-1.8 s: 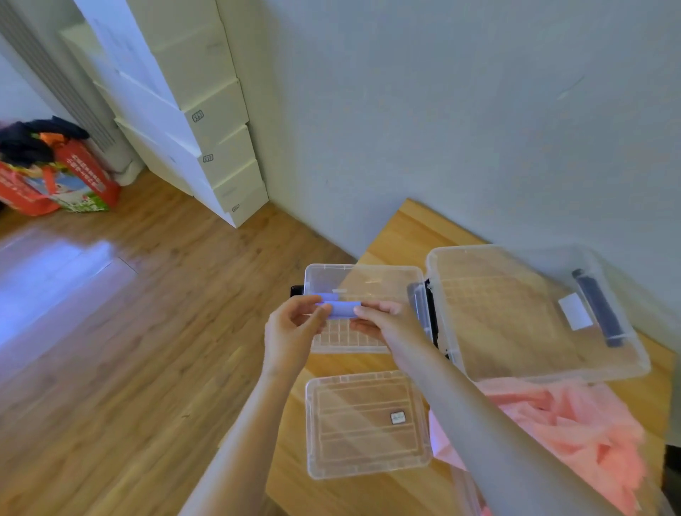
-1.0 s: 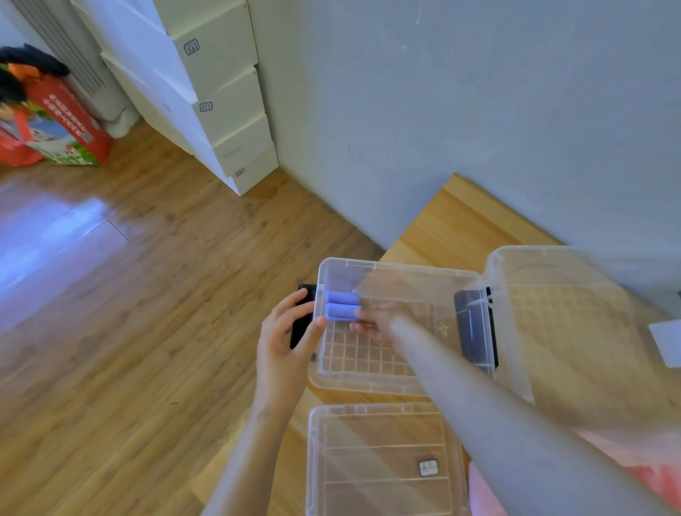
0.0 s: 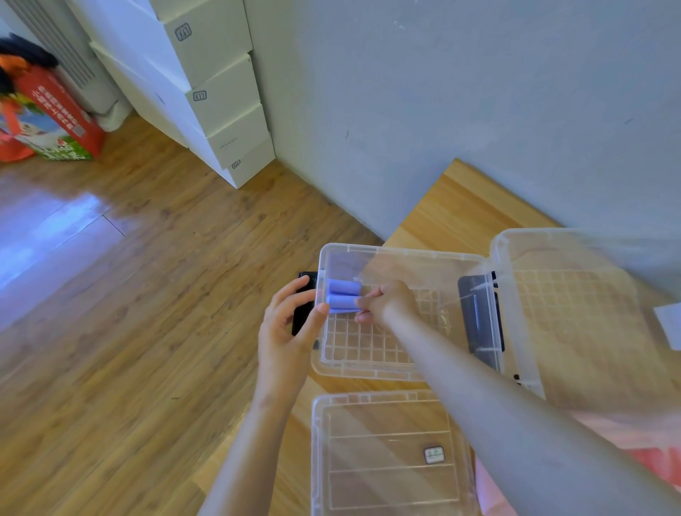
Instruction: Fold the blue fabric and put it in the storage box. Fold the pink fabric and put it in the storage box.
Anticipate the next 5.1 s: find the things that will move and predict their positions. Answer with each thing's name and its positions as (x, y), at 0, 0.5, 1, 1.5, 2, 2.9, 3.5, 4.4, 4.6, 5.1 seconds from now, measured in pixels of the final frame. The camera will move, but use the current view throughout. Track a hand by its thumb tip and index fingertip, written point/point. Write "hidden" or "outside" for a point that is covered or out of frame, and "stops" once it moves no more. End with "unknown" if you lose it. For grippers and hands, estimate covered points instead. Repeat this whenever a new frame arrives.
left hand: (325, 303)/(330, 289) (325, 299)/(328, 289) (327, 300)/(330, 291) (326, 301)/(330, 291) (329, 308)/(323, 281) outside outside outside outside/(668, 455) outside/(634, 501)
right hand: (358, 301)/(364, 301) (357, 306)/(364, 303) (355, 306)/(364, 307) (371, 313)/(368, 306) (367, 319)/(362, 306) outside/(670, 492) outside outside outside outside

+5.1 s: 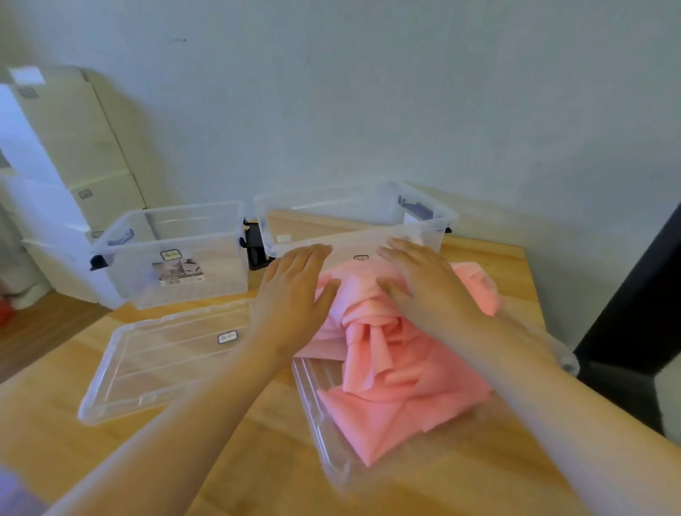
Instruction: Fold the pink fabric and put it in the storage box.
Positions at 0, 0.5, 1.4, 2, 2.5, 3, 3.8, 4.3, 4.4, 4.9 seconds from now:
long pink fabric strip: (360, 303) (360, 303) (379, 290) (376, 289) (372, 148) (379, 20) (383, 101) (397, 376) (392, 436) (377, 453)
left hand: (336, 279)/(327, 254) (370, 384)/(365, 326) (354, 295)/(346, 268) (337, 263)/(337, 269) (310, 33)/(307, 46) outside (275, 41)/(288, 40) (323, 138)/(342, 129) (314, 231)/(333, 225) (337, 443)/(329, 408)
right hand: (379, 277)/(377, 244) (447, 379)/(434, 319) (409, 290)/(407, 260) (408, 261)/(408, 265) (437, 47)/(434, 58) outside (431, 6)/(428, 19) (402, 131)/(409, 139) (407, 239)/(405, 240) (395, 413)/(377, 373)

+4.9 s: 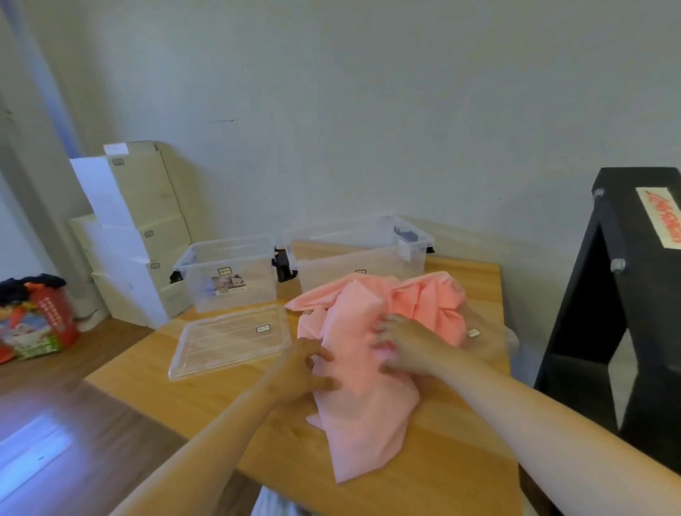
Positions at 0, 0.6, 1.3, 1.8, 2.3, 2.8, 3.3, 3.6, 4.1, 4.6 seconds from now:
long pink fabric strip: (360, 378) (364, 370) (372, 173) (369, 184) (367, 222) (363, 44) outside (324, 130) (323, 246) (345, 373)
left hand: (338, 386)/(333, 363) (324, 323)/(324, 325) (311, 64)/(314, 49) (290, 57)/(294, 63) (291, 118)/(305, 94) outside outside (265, 33)/(279, 11) (283, 204)/(292, 194) (294, 381)/(293, 374)
right hand: (379, 370)/(368, 346) (383, 305)/(381, 306) (418, 47)/(412, 39) (420, 62)/(408, 53) (403, 97)/(390, 84) outside outside (385, 34)/(367, 13) (373, 188)/(366, 186) (377, 365)/(388, 373)

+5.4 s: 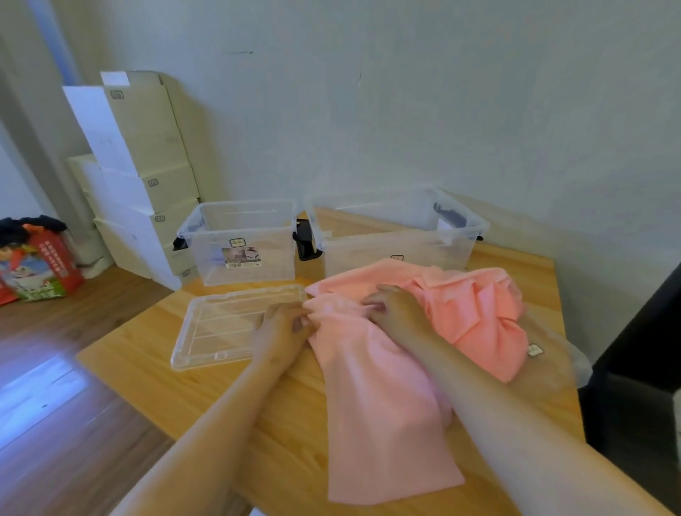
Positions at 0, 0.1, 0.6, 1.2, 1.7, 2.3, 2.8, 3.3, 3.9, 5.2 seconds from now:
long pink fabric strip: (378, 394) (378, 394) (379, 331) (446, 196) (486, 75) (424, 228) (412, 382) (392, 389) (397, 379) (447, 99)
left hand: (314, 321)/(315, 313) (312, 317)/(317, 317) (312, 219)/(317, 222) outside unknown
right hand: (368, 312)/(360, 303) (367, 304)/(360, 300) (394, 207)/(397, 219) outside unknown

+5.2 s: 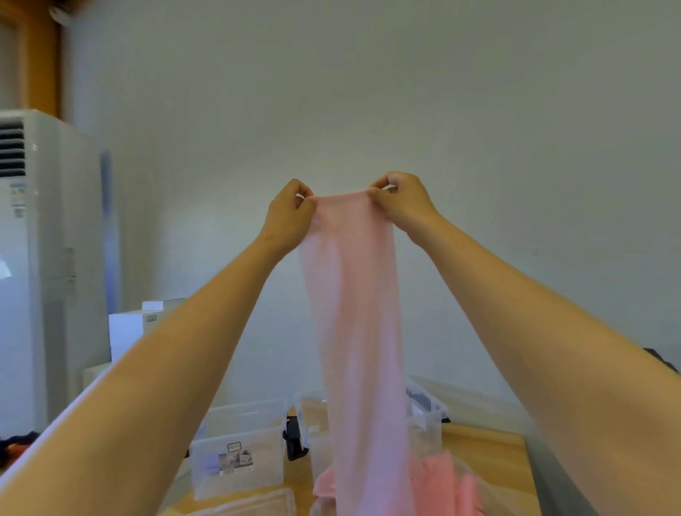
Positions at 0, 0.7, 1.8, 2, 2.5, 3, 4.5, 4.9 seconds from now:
long pink fabric strip: (360, 351) (360, 468) (366, 501) (363, 511) outside (352, 492) outside outside
left hand: (310, 198)/(312, 202) (307, 343)/(314, 338) (319, 365)/(323, 377) (325, 372)/(325, 375) (319, 396)/(324, 407) (312, 351)/(317, 353) outside outside
right hand: (370, 190)/(368, 192) (366, 335)/(361, 336) (369, 350)/(366, 353) (368, 356)/(364, 358) (371, 385)/(369, 387) (369, 352)/(365, 354) outside outside

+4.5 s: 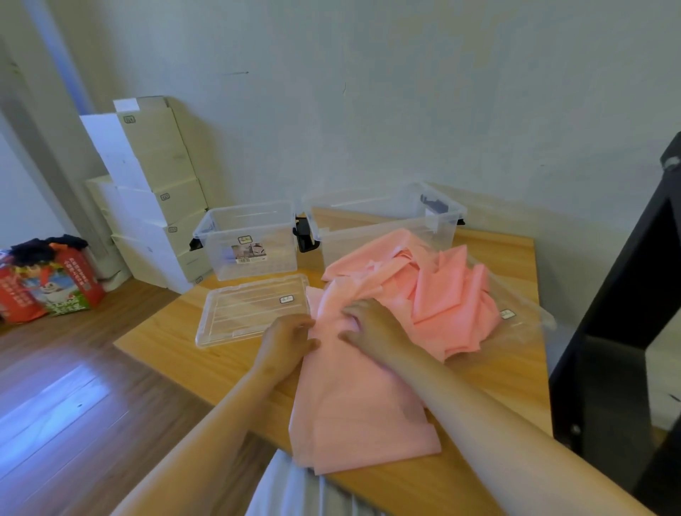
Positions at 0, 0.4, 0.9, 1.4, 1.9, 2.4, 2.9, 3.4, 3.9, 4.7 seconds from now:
long pink fabric strip: (356, 388) (354, 379) (384, 312) (394, 318) (396, 319) (380, 241) (375, 201) (372, 241) (370, 334) (373, 379)
left hand: (317, 344)/(314, 325) (310, 302)/(311, 302) (341, 189)/(347, 168) (406, 208)/(402, 204) (395, 199)/(387, 206) outside/(337, 9) outside (324, 109)/(322, 112) (336, 274)/(336, 271) (338, 338)/(329, 307)
right hand: (338, 334)/(340, 310) (343, 294)/(347, 296) (404, 135)/(399, 132) (422, 106)/(420, 107) (425, 110)/(423, 112) outside outside (419, 84)/(414, 94) (404, 253)/(398, 254) (381, 323)/(379, 295)

